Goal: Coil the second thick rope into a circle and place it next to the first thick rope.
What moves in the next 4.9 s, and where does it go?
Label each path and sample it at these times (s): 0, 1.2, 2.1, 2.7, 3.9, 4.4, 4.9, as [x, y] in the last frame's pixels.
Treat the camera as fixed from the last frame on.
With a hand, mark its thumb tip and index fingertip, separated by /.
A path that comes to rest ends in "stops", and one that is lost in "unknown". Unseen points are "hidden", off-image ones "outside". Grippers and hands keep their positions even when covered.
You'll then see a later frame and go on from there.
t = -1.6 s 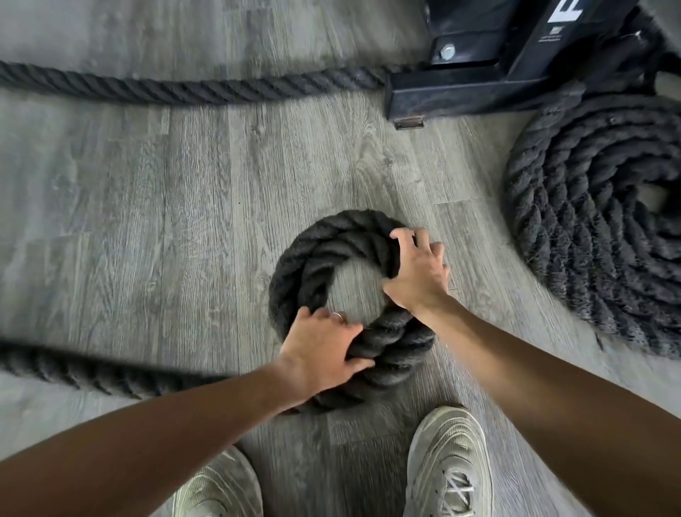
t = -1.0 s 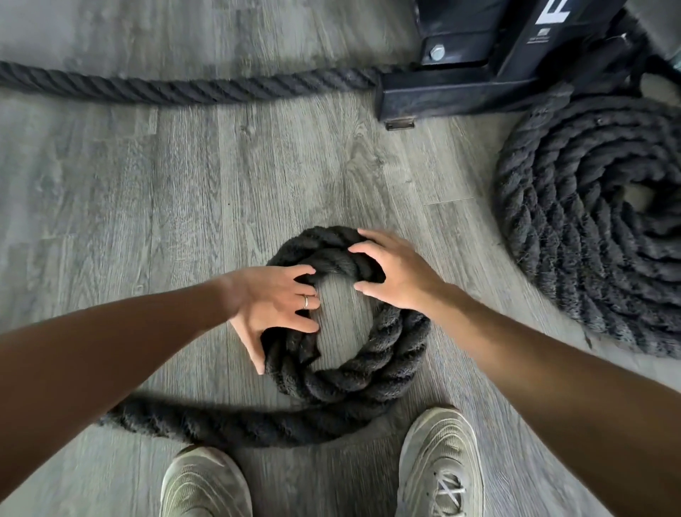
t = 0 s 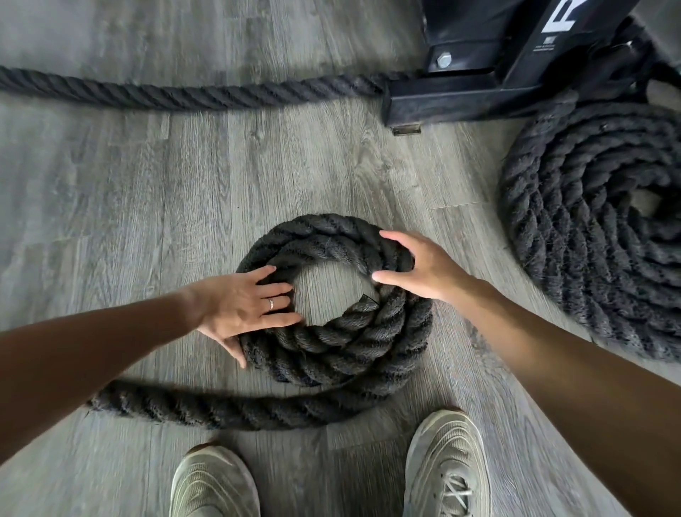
thick black battle rope: [333, 311] [321, 286] [322, 297] [319, 303] [315, 285] [311, 279] [310, 301]
left hand: [254, 364]/[303, 306] [260, 355]/[304, 298] [268, 368]/[316, 308] [369, 365]/[351, 292] [313, 359]/[340, 274] [262, 362]/[308, 271] [335, 371]/[330, 284]
right hand: [376, 275]/[383, 233] [369, 273]/[393, 241] [387, 263]/[403, 236] [387, 269]/[404, 245] [386, 267]/[403, 241] [392, 268]/[414, 242] [389, 263]/[403, 239]

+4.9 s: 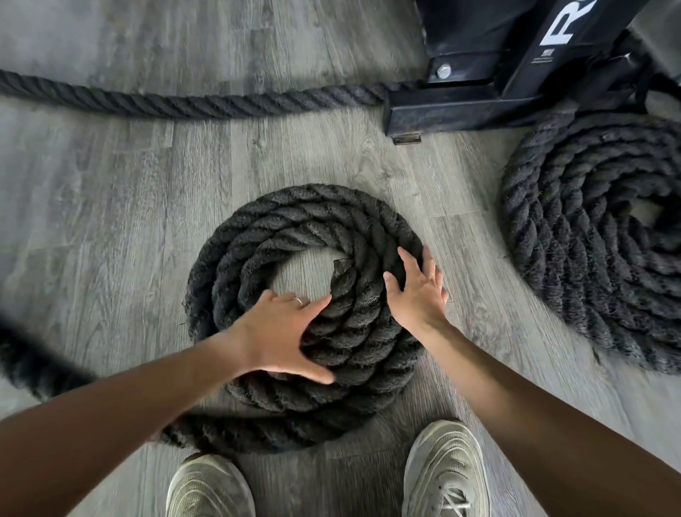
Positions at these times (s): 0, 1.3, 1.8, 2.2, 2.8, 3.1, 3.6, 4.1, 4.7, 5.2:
thick black battle rope: [309, 309] [311, 301] [303, 280] [311, 294] [313, 289] [317, 299] [324, 291] [333, 295] [327, 288] [326, 287]
left hand: [333, 380]/[329, 292] [244, 382]/[293, 299] [353, 350]/[311, 287] [289, 391]/[321, 297] [274, 373]/[284, 298] [340, 356]/[315, 305] [209, 280]/[191, 267] [208, 298]/[191, 289] [214, 326]/[197, 309] [202, 280]/[179, 264]
right hand: [388, 272]/[402, 248] [396, 275]/[406, 251] [384, 275]/[400, 243] [404, 281]/[405, 249] [393, 296]/[395, 266] [411, 259]/[427, 237] [433, 290]/[456, 271] [443, 292]/[466, 276] [437, 249]/[452, 236] [432, 333]/[462, 313]

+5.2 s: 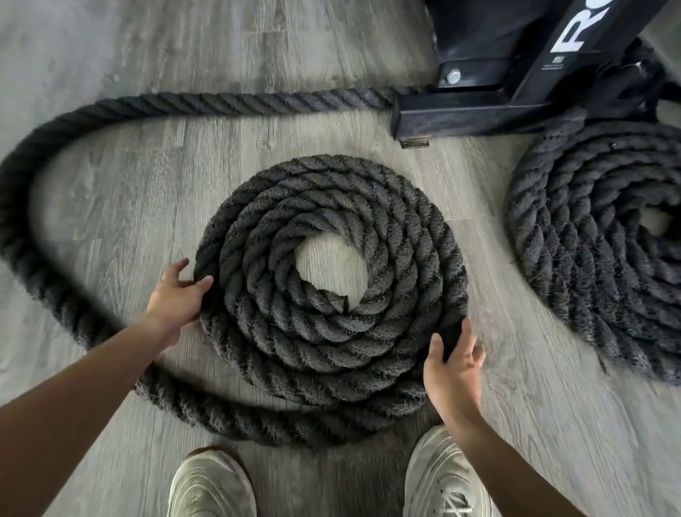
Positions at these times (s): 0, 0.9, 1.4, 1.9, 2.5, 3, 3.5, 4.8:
thick black battle rope: [332, 288] [327, 285] [326, 271] [326, 269] [319, 261] [310, 258] [309, 265] [353, 269]
left hand: [209, 278]/[187, 261] [210, 290]/[189, 277] [240, 320]/[203, 315] [211, 285]/[183, 253] [211, 281]/[174, 267] [242, 331]/[197, 283] [298, 293]/[301, 262] [386, 293]/[367, 272]
right hand: [436, 336]/[467, 318] [422, 348]/[465, 326] [448, 260]/[464, 246] [410, 334]/[453, 313] [421, 311]/[459, 290] [438, 280]/[462, 256] [412, 334]/[447, 303] [485, 318]/[518, 305]

